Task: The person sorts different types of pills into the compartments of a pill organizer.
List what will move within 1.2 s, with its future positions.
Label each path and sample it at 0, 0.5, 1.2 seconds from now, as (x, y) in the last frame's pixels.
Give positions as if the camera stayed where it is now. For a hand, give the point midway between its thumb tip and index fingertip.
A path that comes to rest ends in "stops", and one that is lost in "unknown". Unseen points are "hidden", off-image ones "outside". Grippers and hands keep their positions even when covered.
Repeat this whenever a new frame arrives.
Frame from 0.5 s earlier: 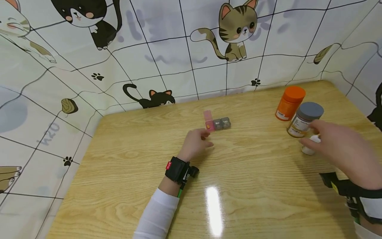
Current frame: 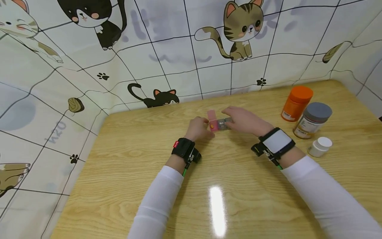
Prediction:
right hand: (227, 118) (217, 114) unknown

